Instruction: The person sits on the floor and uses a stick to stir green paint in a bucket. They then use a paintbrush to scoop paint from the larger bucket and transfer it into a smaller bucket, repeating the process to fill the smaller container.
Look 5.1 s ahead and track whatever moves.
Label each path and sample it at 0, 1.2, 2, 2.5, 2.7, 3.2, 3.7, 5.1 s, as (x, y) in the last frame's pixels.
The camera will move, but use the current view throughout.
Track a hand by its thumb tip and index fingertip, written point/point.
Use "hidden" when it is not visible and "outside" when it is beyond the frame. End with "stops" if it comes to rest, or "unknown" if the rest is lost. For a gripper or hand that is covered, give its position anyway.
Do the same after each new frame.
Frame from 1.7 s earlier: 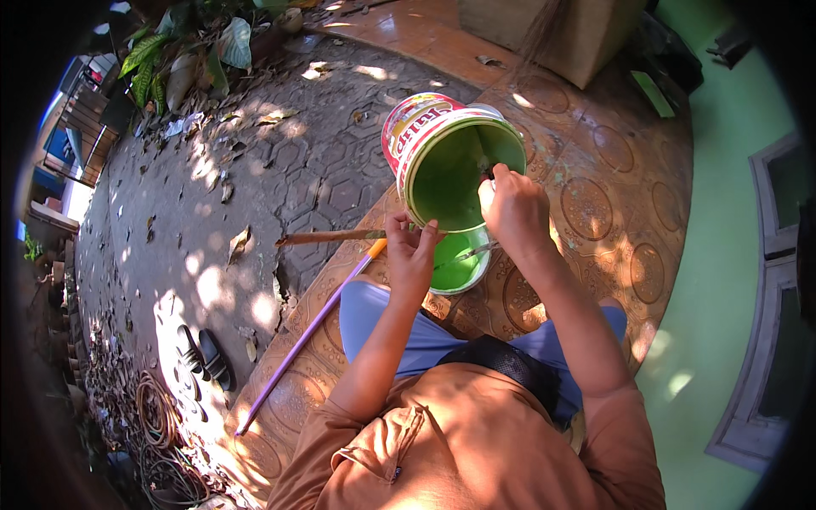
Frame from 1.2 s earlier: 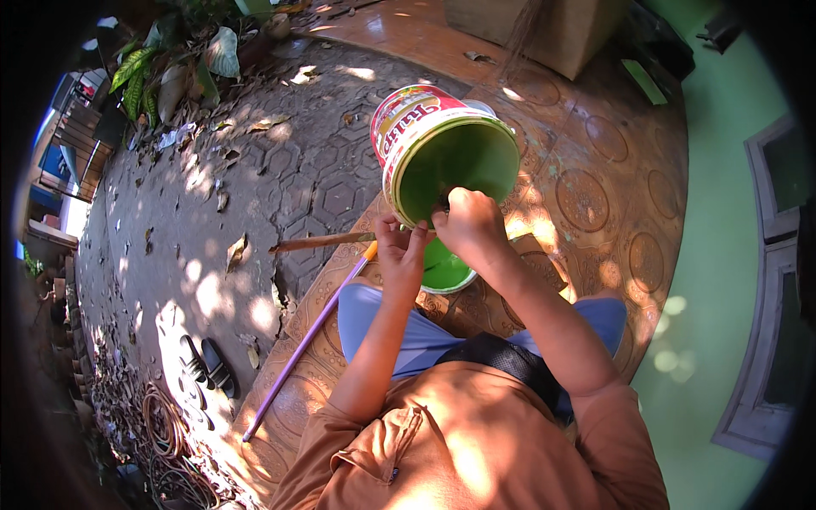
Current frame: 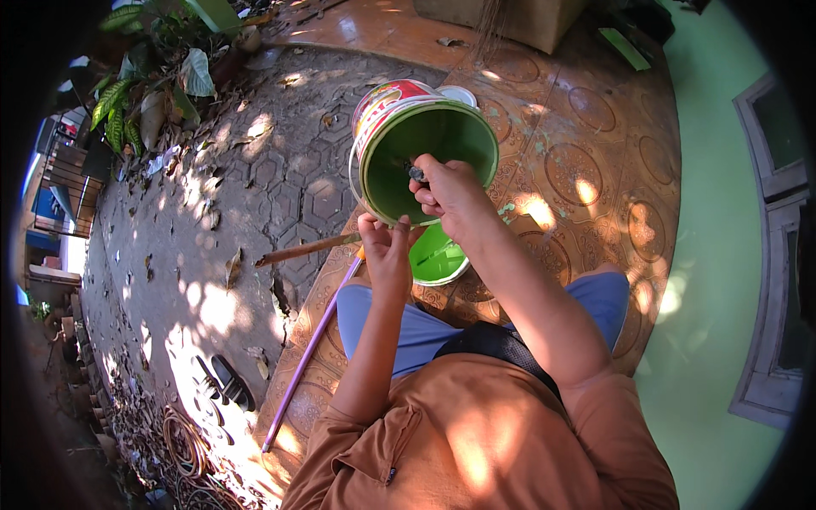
red-labelled Tulip paint bucket: (425, 153) (416, 156) (430, 161) (433, 164) (433, 160) (442, 164) stops
paint scraper with dark handle: (417, 173) (436, 160) (453, 135) (464, 144) (437, 148) (450, 149) (463, 150) (425, 169)
left hand: (404, 217)/(388, 212) (401, 213)/(385, 208) (416, 216)/(402, 213) (415, 215)/(401, 213) (422, 215)/(408, 213) (426, 217)/(411, 215) (416, 215)/(404, 213) (416, 210)/(405, 204)
right hand: (414, 160)/(416, 175) (446, 153)/(453, 168) (443, 133)/(457, 144) (459, 140)/(469, 152) (432, 145)/(443, 154) (435, 150)/(446, 163) (474, 145)/(481, 150) (443, 195)/(427, 177)

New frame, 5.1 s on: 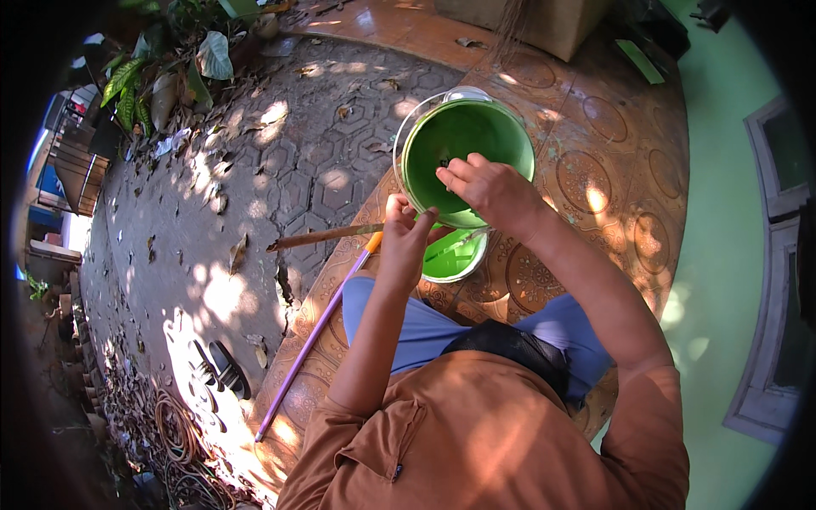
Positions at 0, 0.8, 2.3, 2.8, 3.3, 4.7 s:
paint scraper with dark handle: (445, 164) (487, 155) (458, 172) (471, 180) (504, 152) (479, 141)
right hand: (462, 191)/(446, 172) (496, 184)/(498, 171) (481, 200)/(463, 180) (499, 206)/(482, 189) (509, 180)/(513, 154) (487, 157)/(487, 132)

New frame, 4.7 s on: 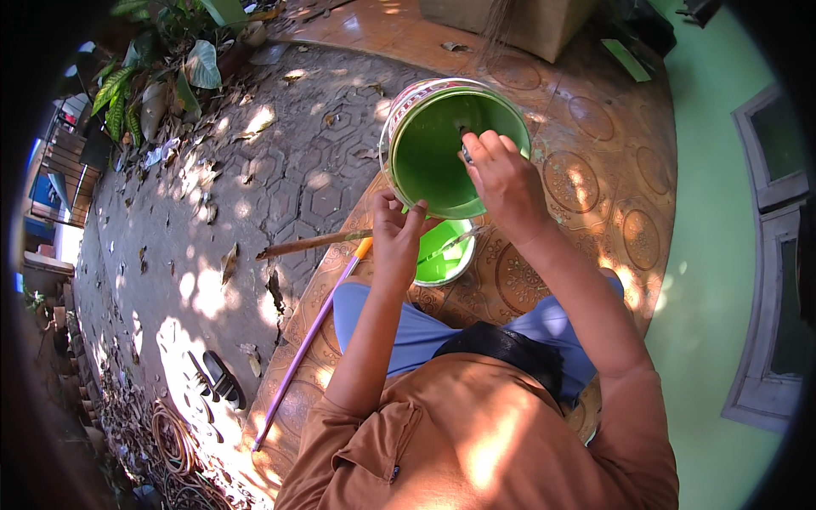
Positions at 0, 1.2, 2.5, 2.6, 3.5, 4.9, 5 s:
red-labelled Tulip paint bucket: (455, 149) (453, 147) (446, 132) (444, 131) (442, 123) (545, 196) (542, 211)
paint scraper with dark handle: (464, 144) (478, 159) (453, 179) (450, 180) (424, 177) (534, 217) (504, 230)
left hand: (423, 200)/(411, 192) (424, 196)/(410, 190) (415, 204)/(397, 190) (414, 204)/(395, 189) (406, 199)/(384, 184) (532, 223)/(518, 218) (531, 244)/(516, 232)
right hand: (473, 160)/(472, 135) (494, 185)/(492, 159) (456, 195)/(462, 197) (454, 195)/(458, 193) (432, 190)/(428, 196) (570, 250)/(561, 245) (544, 254)/(537, 251)

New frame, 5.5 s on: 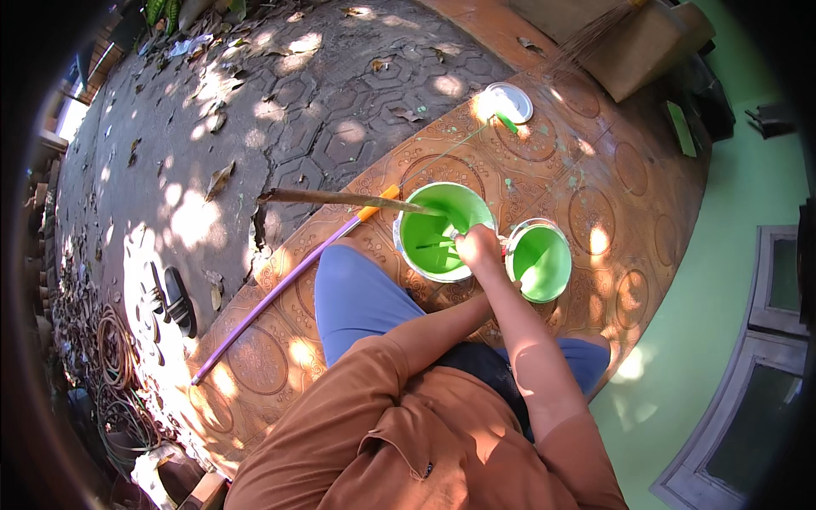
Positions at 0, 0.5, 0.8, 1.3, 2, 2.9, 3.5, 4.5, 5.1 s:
wooden stirring stick: (347, 199) (347, 199) (347, 199) (362, 200) (372, 220) (389, 212) (368, 201) (385, 202) (390, 202)
left hand: (525, 294)/(521, 280) (518, 299)/(515, 292) (472, 309)/(470, 308) (371, 186)/(367, 182) (413, 210)/(404, 208) (424, 199)/(414, 205) (398, 188)/(392, 193) (417, 194)/(406, 193) (422, 194)/(411, 195)
right hand: (457, 240)/(468, 244) (461, 238)/(470, 241) (468, 232)/(476, 236) (462, 236)/(469, 234) (459, 234)/(461, 232) (467, 230)/(473, 229) (476, 229)/(484, 228) (463, 226)/(471, 228) (465, 229)/(473, 230)

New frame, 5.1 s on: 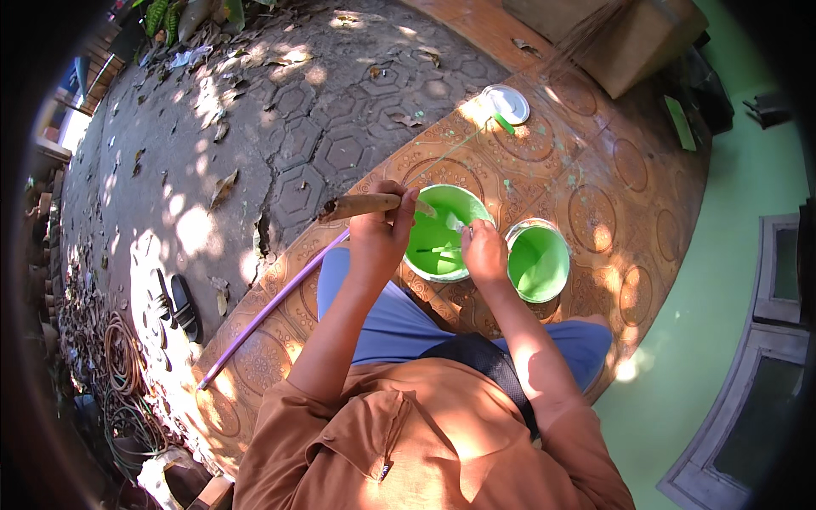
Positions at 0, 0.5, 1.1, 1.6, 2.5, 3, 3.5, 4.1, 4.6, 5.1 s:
paint scraper with dark handle: (462, 227) (467, 229) (455, 228) (458, 225) (465, 226) (471, 234) (475, 230) (489, 235) (571, 271) (557, 265)
wooden stirring stick: (379, 203) (372, 199) (360, 201) (356, 202) (362, 194) (344, 197) (355, 197) (343, 202) (449, 223) (540, 209)
left hand: (416, 196)/(406, 197) (406, 192)/(397, 192) (383, 191)/(375, 191) (381, 189)/(374, 194) (382, 180)/(373, 190) (368, 177)/(362, 186) (376, 181)/(367, 188) (361, 182)/(352, 184) (472, 209)/(458, 202) (551, 208)/(536, 205)
right hand: (464, 230)/(471, 230) (472, 231)/(480, 229) (462, 233)/(471, 232) (465, 224)/(475, 225) (466, 224)/(474, 226) (476, 234)/(483, 235) (475, 231)/(482, 231) (507, 239)/(509, 239) (589, 274)/(590, 276) (567, 262)/(573, 262)

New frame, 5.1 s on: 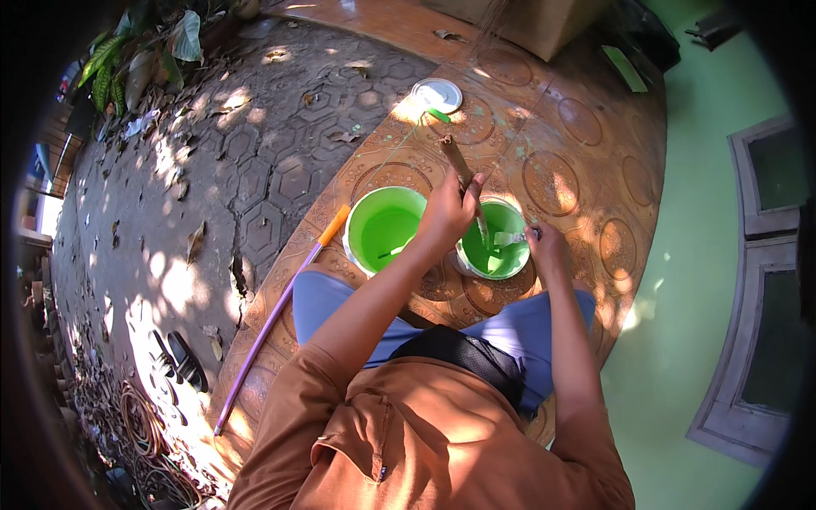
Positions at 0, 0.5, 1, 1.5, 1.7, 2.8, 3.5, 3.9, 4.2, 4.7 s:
paint scraper with dark handle: (516, 237) (489, 238) stops
wooden stirring stick: (468, 185) (443, 165) stops
white bucket of green paint with blue label: (388, 231) (388, 231) (388, 231) (388, 231) (400, 238) (403, 244) (410, 250) (416, 249) stops
paint-stained paintbrush: (398, 250) (398, 250) (398, 250) (401, 244) (390, 257) (404, 248) (437, 256) (465, 250) (466, 256) (457, 240)
left hand: (482, 181)/(470, 183) (460, 153)/(441, 158) (340, 181)/(339, 187) (358, 232)/(355, 227) (365, 244)/(361, 235) (375, 261)/(365, 240) (376, 262)/(370, 236) (369, 259)/(363, 231) stops
right hand: (527, 231)/(535, 230) (526, 246)/(539, 236) (509, 241)/(517, 228) (440, 244)/(450, 235) (433, 260)/(443, 256) (447, 256)/(454, 256) (452, 266)/(452, 269) (449, 266)/(449, 267) (446, 269)/(447, 269) (432, 261)/(431, 251)

